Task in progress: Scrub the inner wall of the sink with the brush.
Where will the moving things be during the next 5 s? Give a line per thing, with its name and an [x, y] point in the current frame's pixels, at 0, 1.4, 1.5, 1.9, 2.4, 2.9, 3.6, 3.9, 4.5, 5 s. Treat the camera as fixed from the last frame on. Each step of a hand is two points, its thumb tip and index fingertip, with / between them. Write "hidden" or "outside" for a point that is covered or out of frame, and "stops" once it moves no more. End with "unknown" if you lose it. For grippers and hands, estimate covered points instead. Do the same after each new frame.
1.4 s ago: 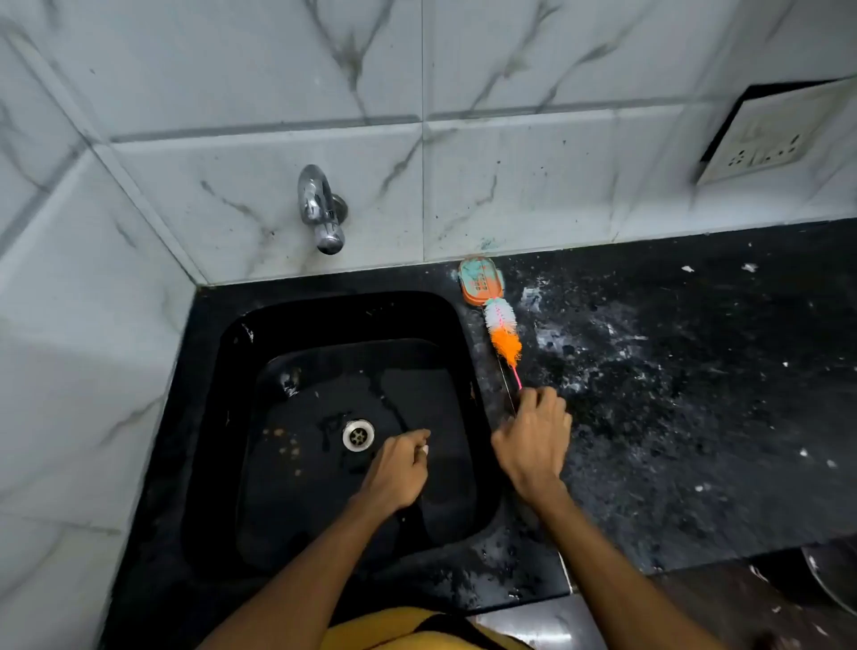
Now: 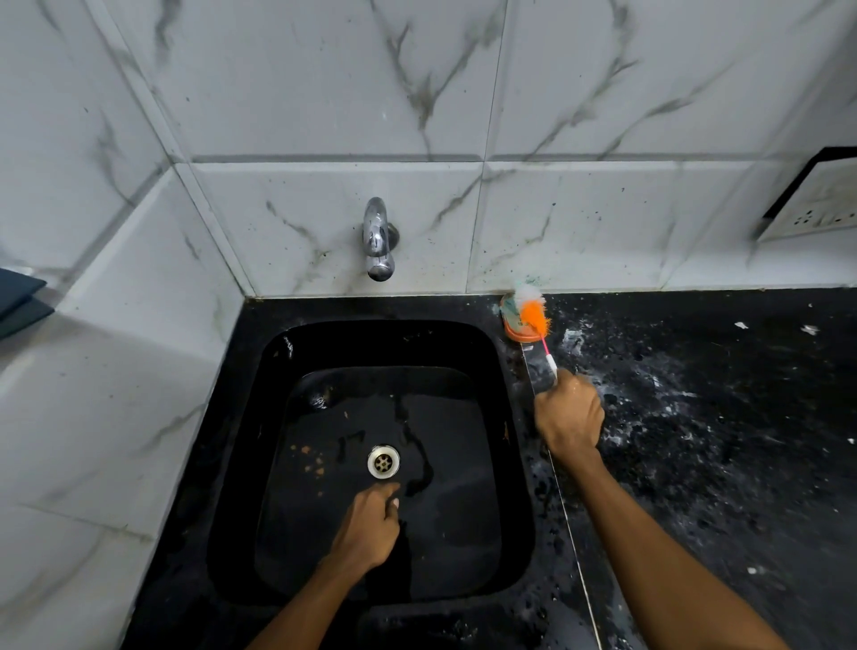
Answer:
orange and white bottle brush: [537, 323] [540, 329] [545, 330] [527, 329] [513, 336] [518, 329] [351, 460] [288, 472] [254, 428] [259, 441]
left hand: [392, 500]/[400, 483] [389, 492]/[394, 477] [389, 494]/[395, 482] [386, 497]/[395, 487] [382, 513]/[386, 499] [362, 535]/[367, 521] [329, 581]/[321, 588] [294, 595]/[302, 563] [293, 590]/[283, 567] [298, 590]/[278, 555]
right hand: [560, 395]/[557, 391] [573, 374]/[567, 383] [579, 380]/[562, 381] [552, 380]/[542, 380] [543, 388]/[537, 386] [534, 397]/[518, 392] [412, 489]/[400, 505] [335, 506]/[330, 521] [270, 475]/[274, 478] [286, 490]/[292, 500]

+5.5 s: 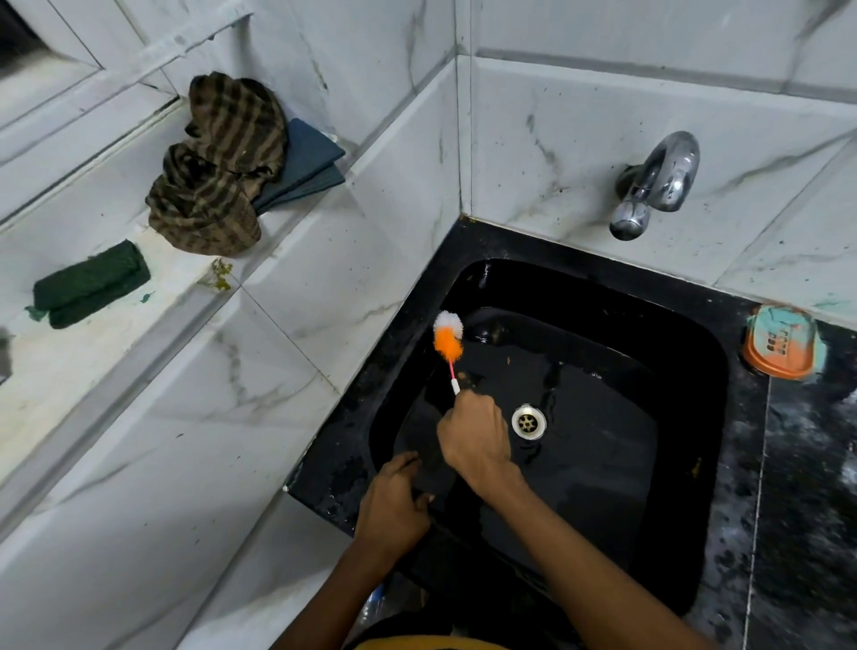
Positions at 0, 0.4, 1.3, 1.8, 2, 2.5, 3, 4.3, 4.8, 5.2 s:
orange and white bottle brush: [450, 351] [444, 337] [484, 309] [498, 307] [484, 312] [504, 301] [542, 283] [599, 315] [556, 294] [591, 305]
left hand: [428, 493]/[419, 453] [428, 493]/[419, 455] [430, 494]/[424, 455] [431, 493]/[427, 455] [431, 493]/[427, 453] [432, 491]/[435, 457] [433, 492]/[440, 466] stops
right hand: [463, 412]/[462, 412] [475, 411]/[473, 401] [517, 381]/[508, 374] [543, 374]/[538, 362] [531, 381]/[525, 371] [539, 371]/[535, 364] [594, 308]/[599, 306] [645, 336]/[642, 348] [594, 315]/[583, 304] [630, 307]/[620, 294]

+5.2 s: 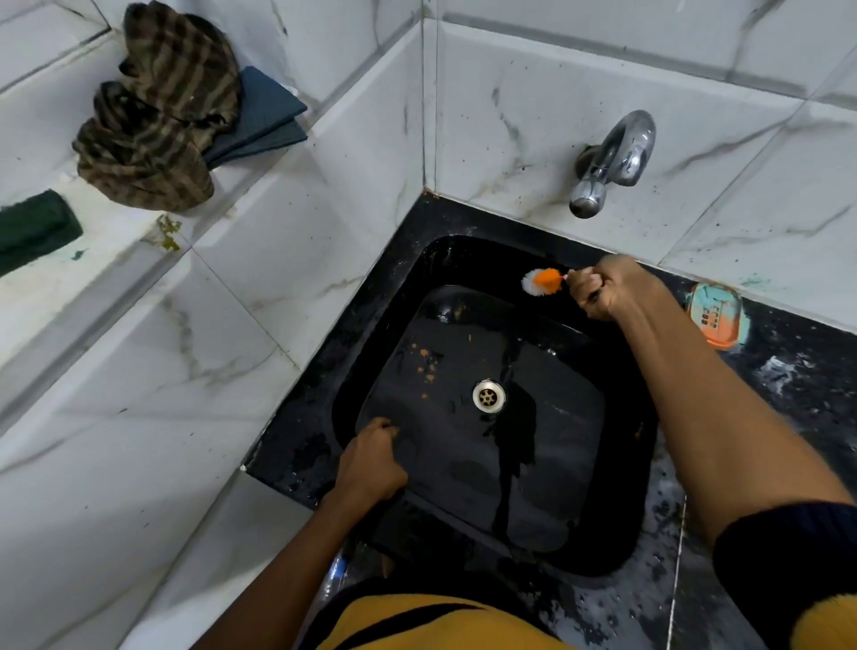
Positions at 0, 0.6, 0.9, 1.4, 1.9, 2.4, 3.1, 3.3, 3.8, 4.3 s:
orange and white bottle brush: [550, 280] [541, 247] [552, 274] [538, 275] [589, 286] [603, 284] [548, 257] [516, 259] [577, 292] [666, 335]
left hand: [408, 465]/[406, 444] [434, 474]/[434, 448] [442, 476]/[440, 453] [445, 498]/[450, 467] [447, 495]/[453, 468] [448, 494]/[459, 469] [443, 496]/[453, 460] [445, 497]/[456, 469] [445, 495]/[457, 466] [450, 494]/[463, 464]
right hand: [585, 283]/[577, 270] [577, 292]/[577, 308] [595, 314]/[600, 330] [574, 309]/[587, 315] [652, 308]/[667, 305] [678, 281]/[688, 269] [614, 251]/[626, 245] [574, 258]/[583, 254] [644, 310]/[660, 308] [754, 312]/[765, 308]

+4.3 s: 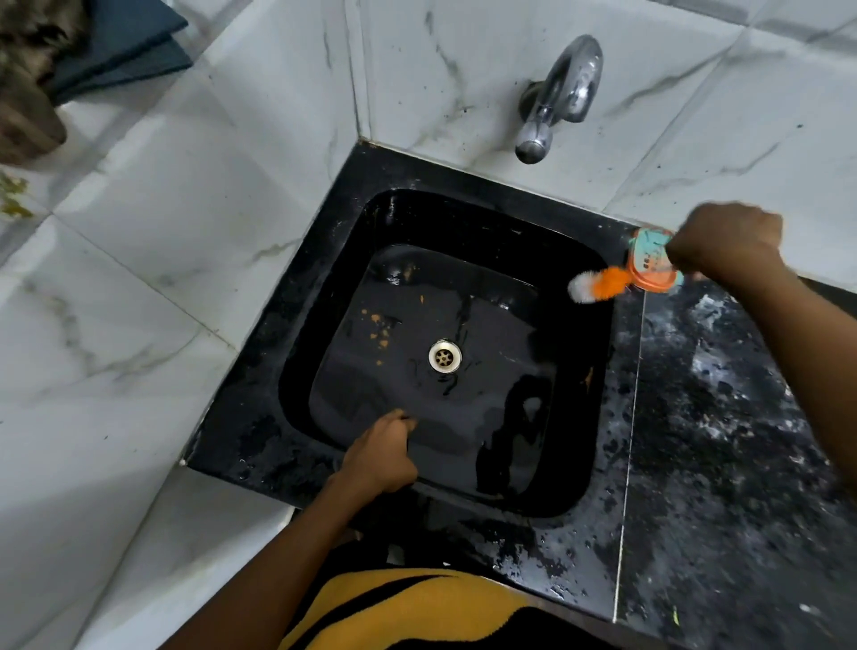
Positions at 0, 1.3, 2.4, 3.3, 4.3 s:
orange and white bottle brush: [613, 281] [607, 380] [584, 416] [607, 501] [497, 461]
left hand: [412, 459]/[423, 427] [415, 464]/[423, 430] [413, 460]/[417, 423] [414, 464]/[422, 430] [378, 446]/[373, 408]
right hand: [694, 253]/[703, 249] [687, 343]/[681, 344] [615, 368]/[617, 358] [691, 469]/[697, 475] [571, 443]/[592, 433]

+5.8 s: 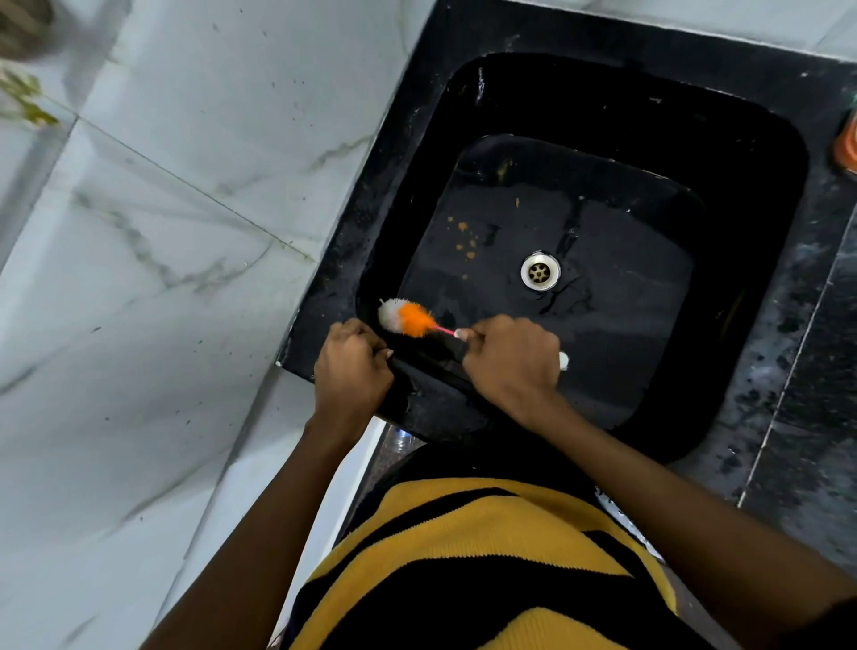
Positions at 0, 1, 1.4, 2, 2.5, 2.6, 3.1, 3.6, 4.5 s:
orange and white bottle brush: [420, 322] [391, 265] [395, 238] [383, 247] [401, 191] [401, 192] [392, 210] [439, 225] [454, 291]
right hand: [468, 329]/[477, 340] [400, 211]/[398, 228] [383, 181]/[382, 194] [396, 186]/[391, 199] [421, 121]/[421, 126] [421, 124]/[421, 132] [416, 194]/[419, 204] [478, 231]/[494, 238] [504, 333]/[515, 337]

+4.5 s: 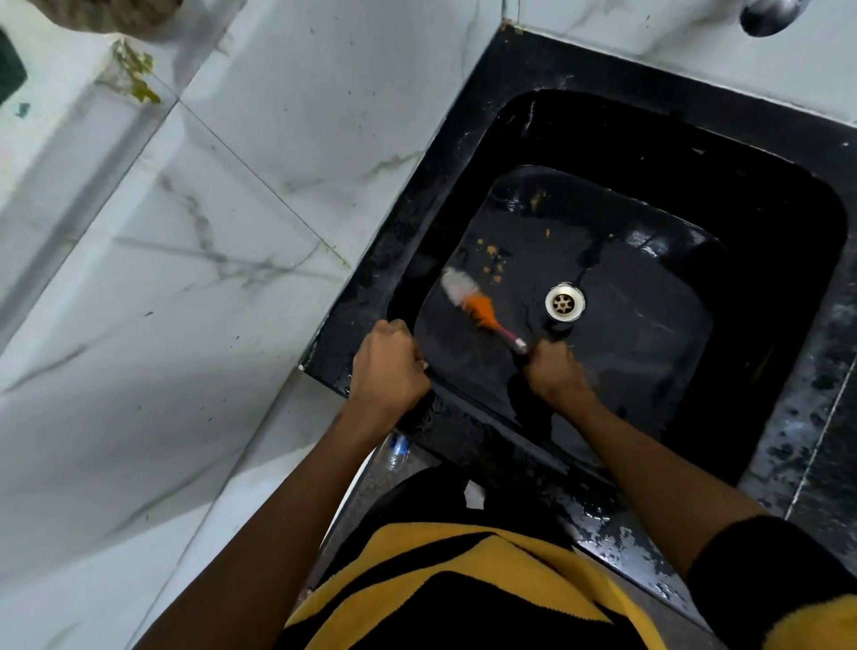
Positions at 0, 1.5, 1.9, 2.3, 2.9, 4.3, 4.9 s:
orange and white bottle brush: [482, 312] [489, 209] [497, 225] [612, 196] [649, 206] [719, 221] [681, 237]
left hand: [417, 364]/[411, 355] [418, 369]/[419, 367] [425, 364]/[424, 359] [434, 372]/[431, 371] stops
right hand: [529, 360]/[538, 365] [491, 248]/[496, 260] [517, 256]/[519, 260] [650, 214]/[667, 216] [693, 236]/[714, 240] [764, 268]/[768, 265] [748, 276]/[748, 272]

